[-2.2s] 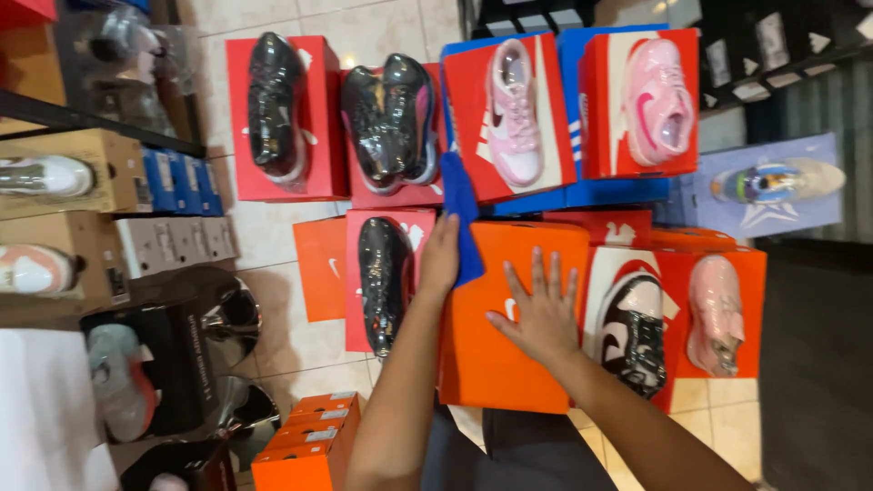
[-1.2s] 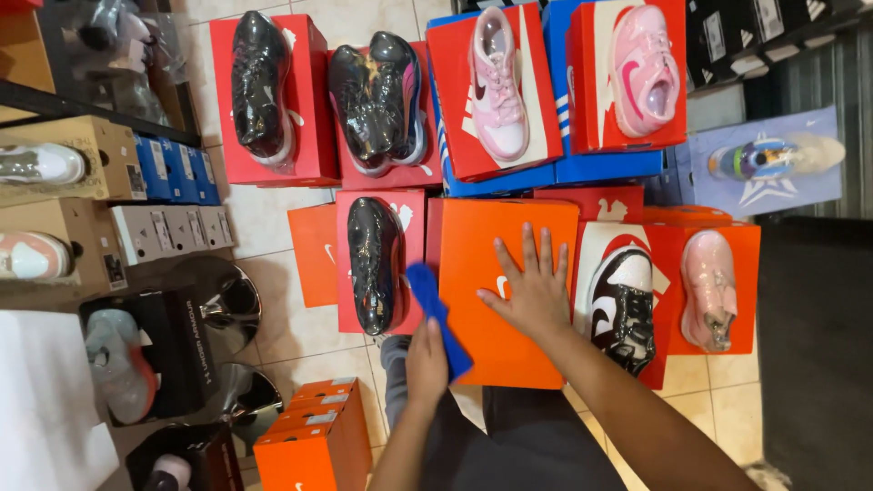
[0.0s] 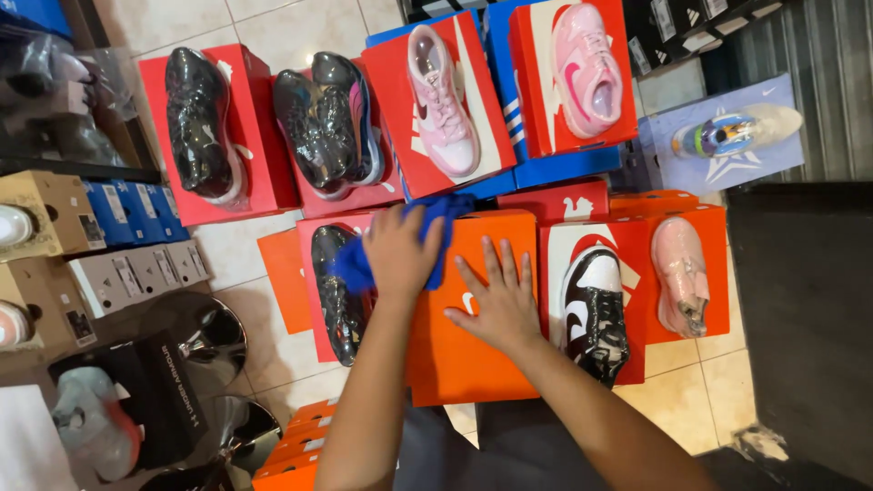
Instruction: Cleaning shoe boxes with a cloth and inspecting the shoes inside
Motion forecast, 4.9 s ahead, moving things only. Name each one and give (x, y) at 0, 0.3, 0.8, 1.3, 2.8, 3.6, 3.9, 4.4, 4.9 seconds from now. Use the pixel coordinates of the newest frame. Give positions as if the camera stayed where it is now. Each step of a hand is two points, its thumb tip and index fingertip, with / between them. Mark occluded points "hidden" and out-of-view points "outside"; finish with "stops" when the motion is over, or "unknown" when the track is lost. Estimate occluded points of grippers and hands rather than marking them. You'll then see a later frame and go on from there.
blue cloth: (402, 243) (410, 321) (415, 373) (581, 252) (578, 282) (606, 350) (581, 289) (586, 324) (622, 324)
orange Nike shoe box: (471, 308) (470, 308) (466, 344) (539, 326) (518, 324) (498, 331) (512, 326) stops
left hand: (441, 226)/(426, 212) (404, 332)/(402, 312) (409, 396)/(425, 376) (599, 273)/(586, 236) (612, 311)/(589, 297) (646, 385)/(630, 366) (612, 317)/(604, 284) (622, 349)/(602, 322) (661, 354)/(662, 313)
right hand: (444, 314)/(458, 261) (445, 313)/(458, 257) (514, 322)/(510, 265) (692, 356)/(667, 328) (679, 343)/(657, 321) (678, 334)/(660, 328) (684, 336)/(679, 332) (679, 312)/(668, 303) (678, 317)/(663, 302)

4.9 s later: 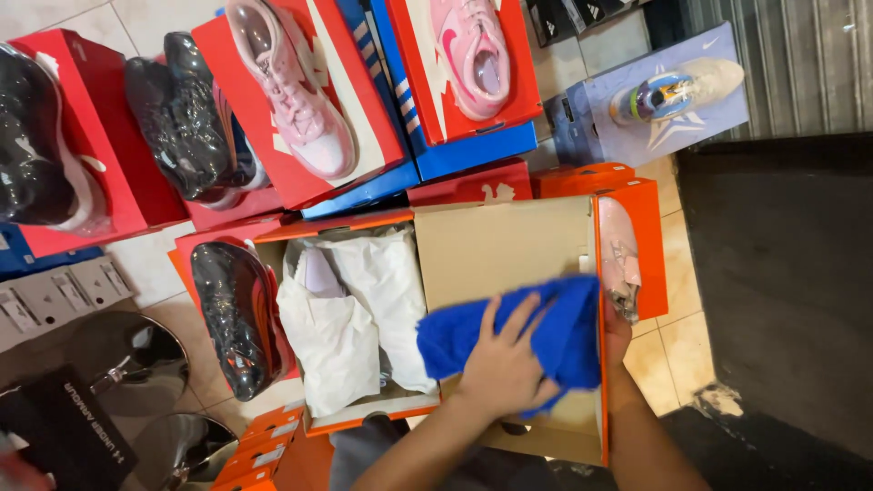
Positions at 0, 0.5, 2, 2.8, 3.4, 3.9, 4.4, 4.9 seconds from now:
blue cloth: (525, 334) (519, 392) (360, 469) outside outside outside outside outside
orange Nike shoe box: (436, 321) (433, 328) (397, 284) (355, 378) outside outside outside outside
left hand: (566, 367)/(567, 319) (534, 422)/(530, 402) (335, 424)/(351, 420) outside outside outside outside outside
right hand: (609, 303)/(593, 289) (612, 308)/(596, 295) (271, 311)/(255, 268) (282, 425)/(261, 376) outside outside outside outside

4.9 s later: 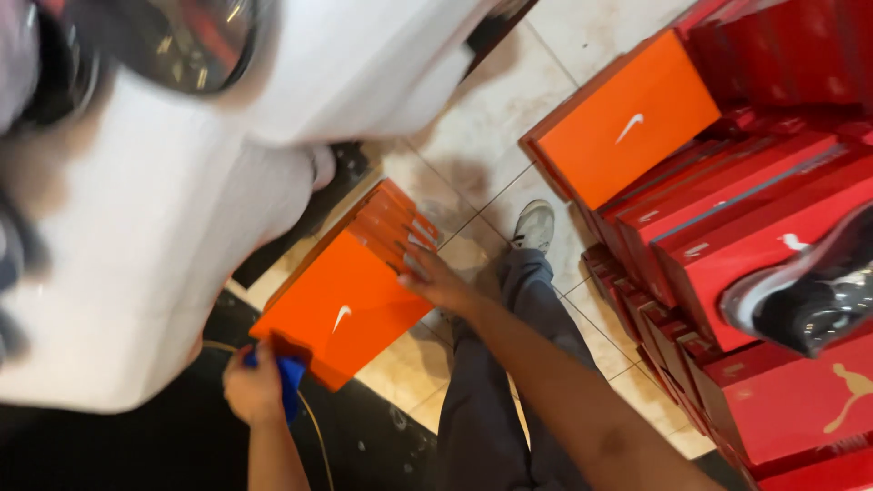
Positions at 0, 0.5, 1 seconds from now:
blue cloth: (286, 379) (566, 293) (572, 231)
left hand: (265, 345)/(251, 354) (547, 289)/(557, 280) (586, 193)/(566, 191)
right hand: (404, 280)/(403, 240) (586, 159)/(602, 147) (680, 112)/(710, 86)

